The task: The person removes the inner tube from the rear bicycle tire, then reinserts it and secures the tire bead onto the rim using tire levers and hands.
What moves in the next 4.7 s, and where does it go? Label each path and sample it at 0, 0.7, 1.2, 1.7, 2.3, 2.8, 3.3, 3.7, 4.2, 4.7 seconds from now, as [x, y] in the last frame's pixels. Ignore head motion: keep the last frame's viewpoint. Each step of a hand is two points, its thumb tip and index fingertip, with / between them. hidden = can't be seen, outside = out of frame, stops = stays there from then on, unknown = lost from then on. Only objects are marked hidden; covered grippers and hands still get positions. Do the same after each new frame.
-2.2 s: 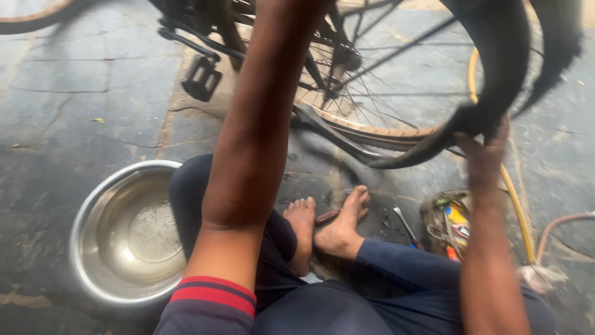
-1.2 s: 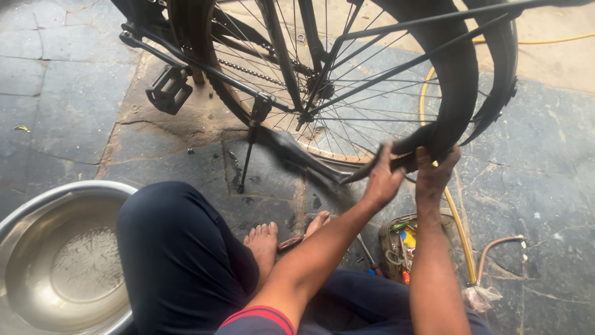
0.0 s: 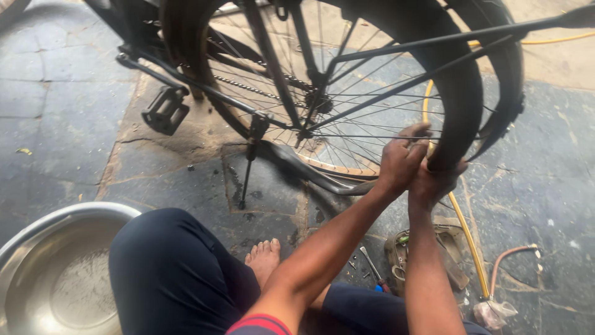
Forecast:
black bicycle with spoked rear wheel: [316, 102] [319, 106] [321, 112] [317, 115] [323, 111] [326, 112] [319, 108] stops
black rubber inner tube: [330, 185] [328, 188] [329, 192] [331, 195] [330, 191] [331, 192] [331, 189] [327, 175] [319, 172] [317, 175]
left hand: [427, 146]/[428, 130] [457, 144]/[457, 131] [451, 139]/[455, 129] [460, 135]/[446, 138] [456, 129]/[457, 129] [469, 133]/[466, 131] [410, 190]/[402, 168] [362, 182]/[360, 169] [376, 191]/[367, 191] [377, 191]/[376, 173]
right hand: [424, 155]/[450, 159] [429, 161]/[445, 147] [424, 157]/[449, 151] [438, 157]/[438, 146] [427, 162]/[435, 153] [425, 164]/[430, 157] [424, 172]/[425, 168] [423, 166]/[436, 158] stops

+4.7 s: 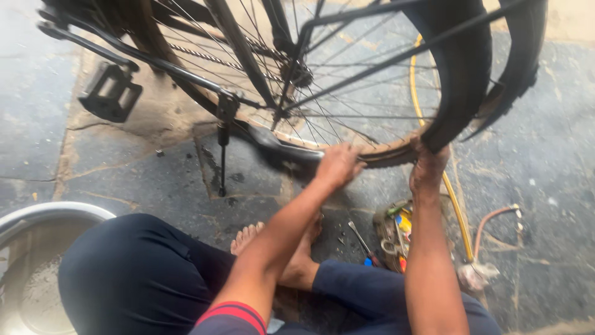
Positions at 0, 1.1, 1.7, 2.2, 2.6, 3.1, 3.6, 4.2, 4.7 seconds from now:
black bicycle with spoked rear wheel: [294, 76] [278, 101] [288, 76] [285, 73] [293, 80] [289, 70] [293, 74] [295, 71] [298, 71]
black rubber inner tube: [297, 154] [298, 171] [299, 153] [325, 161] [328, 165] [322, 150] [322, 160] [339, 160] [339, 162]
left hand: [364, 166]/[362, 147] [303, 36]/[320, 12] unknown
right hand: [411, 138]/[427, 128] [377, 165]/[387, 151] [341, 166]/[336, 154] [395, 160]/[395, 153] [382, 166]/[377, 154] [377, 155]/[377, 153] [382, 162]/[386, 166] [358, 176]/[361, 171] [344, 183]/[351, 166]

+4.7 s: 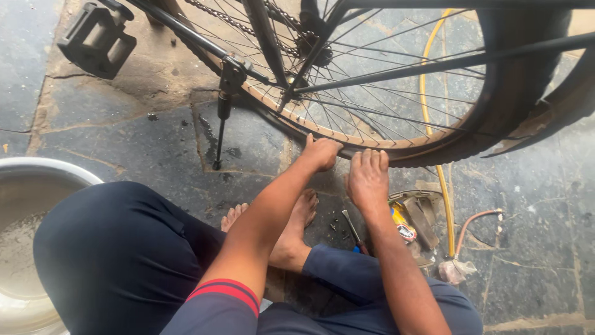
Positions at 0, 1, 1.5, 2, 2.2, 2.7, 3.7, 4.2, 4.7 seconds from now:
black bicycle with spoked rear wheel: [314, 50] [304, 48] [291, 58] [329, 47] [318, 51] [303, 76] [337, 97] [335, 92] [334, 88]
tire lever with dark red handle: [354, 232] [354, 232] [354, 232] [354, 232] [354, 232] [354, 232] [375, 229] [387, 266] [372, 274]
left hand: [331, 156]/[342, 148] [437, 140]/[433, 132] [474, 83]/[494, 44] outside [292, 93]/[287, 87] [291, 188]/[287, 185] [368, 122]/[364, 116] unknown
right hand: [348, 173]/[358, 157] [424, 142]/[413, 140] [400, 159]/[414, 148] [378, 151]/[382, 146] [398, 165]/[405, 155] [369, 207]/[374, 201] [383, 220]/[375, 212] [399, 238]/[388, 231] [390, 242]/[373, 232]

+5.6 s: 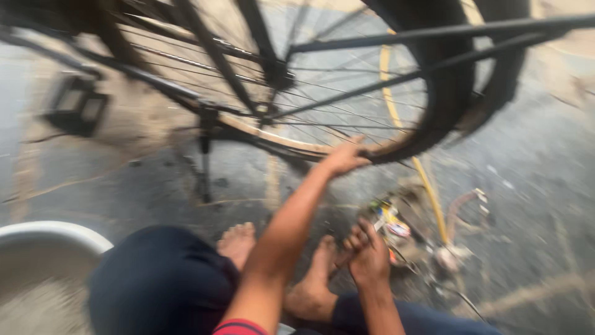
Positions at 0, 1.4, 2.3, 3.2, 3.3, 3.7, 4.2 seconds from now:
black bicycle with spoked rear wheel: [275, 76] [275, 90] [282, 95] [282, 87] [282, 86] [277, 99] [276, 98]
tire lever with dark red handle: [358, 244] [344, 150] [372, 206] [329, 177] [330, 172] [332, 164] [348, 161]
left hand: [370, 164]/[371, 151] [362, 156]/[371, 151] [375, 171]/[370, 156] [336, 172]/[339, 160] [337, 173]/[339, 157] [336, 171]/[342, 159] [342, 169]/[343, 161]
right hand: [370, 225]/[357, 220] [371, 148]/[356, 152] [369, 207]/[372, 209] [341, 173]/[331, 172] [341, 168]/[334, 167] [342, 160]/[333, 161] [349, 167]/[340, 168]

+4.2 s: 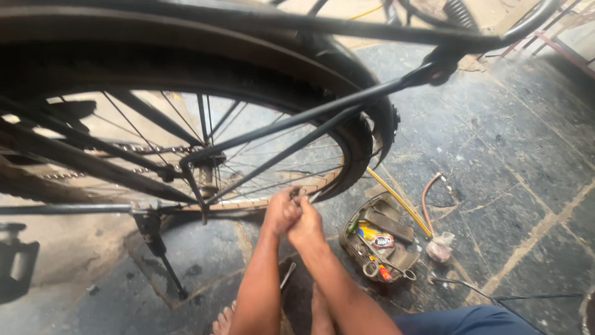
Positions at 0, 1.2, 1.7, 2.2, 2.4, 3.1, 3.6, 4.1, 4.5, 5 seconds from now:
black bicycle with spoked rear wheel: [206, 160] [198, 153] [333, 222] [206, 184] [203, 175] [270, 188] [196, 154] [196, 162] [195, 171] [188, 166]
tire lever with dark red handle: [297, 195] [329, 204] [321, 197] [343, 194] [382, 182] [383, 204] outside [325, 310] [320, 255] [289, 190]
left hand: [300, 198]/[299, 189] [301, 201]/[291, 188] [330, 219]/[317, 140] [109, 70]/[62, 22] [125, 82]/[89, 48] [296, 183]/[289, 167] [329, 197]/[319, 187] [327, 199]/[315, 188] [324, 197]/[318, 188] [282, 183]/[302, 177]
right hand: [304, 195]/[296, 200] [328, 214]/[326, 209] [315, 210]/[313, 207] [348, 204]/[347, 200] [382, 196]/[382, 188] [378, 211]/[374, 206] outside [323, 311]/[317, 305] [332, 241]/[315, 247] [299, 186]/[290, 181]

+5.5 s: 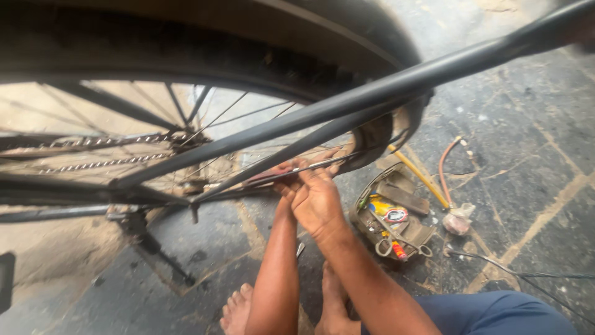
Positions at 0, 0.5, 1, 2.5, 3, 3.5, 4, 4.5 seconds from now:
black bicycle with spoked rear wheel: [188, 145] [195, 144] [191, 145] [200, 137] [200, 143] [200, 145] [195, 144] [189, 140]
tire lever with dark red handle: [293, 172] [291, 170] [304, 161] [421, 212] [288, 195] [283, 174] [283, 172] [289, 172]
left hand: [285, 165]/[323, 152] [292, 159]/[321, 147] [305, 163]/[329, 150] [296, 187]/[274, 173] [290, 185]/[278, 166] [284, 184]/[278, 168] [280, 186]/[278, 169] [252, 185]/[271, 179]
right hand: [307, 163]/[297, 161] [308, 163]/[297, 157] [322, 153]/[311, 149] [414, 210]/[414, 207] [298, 183]/[291, 189] [303, 166]/[290, 167] [306, 165]/[297, 165] [311, 163]/[307, 161]

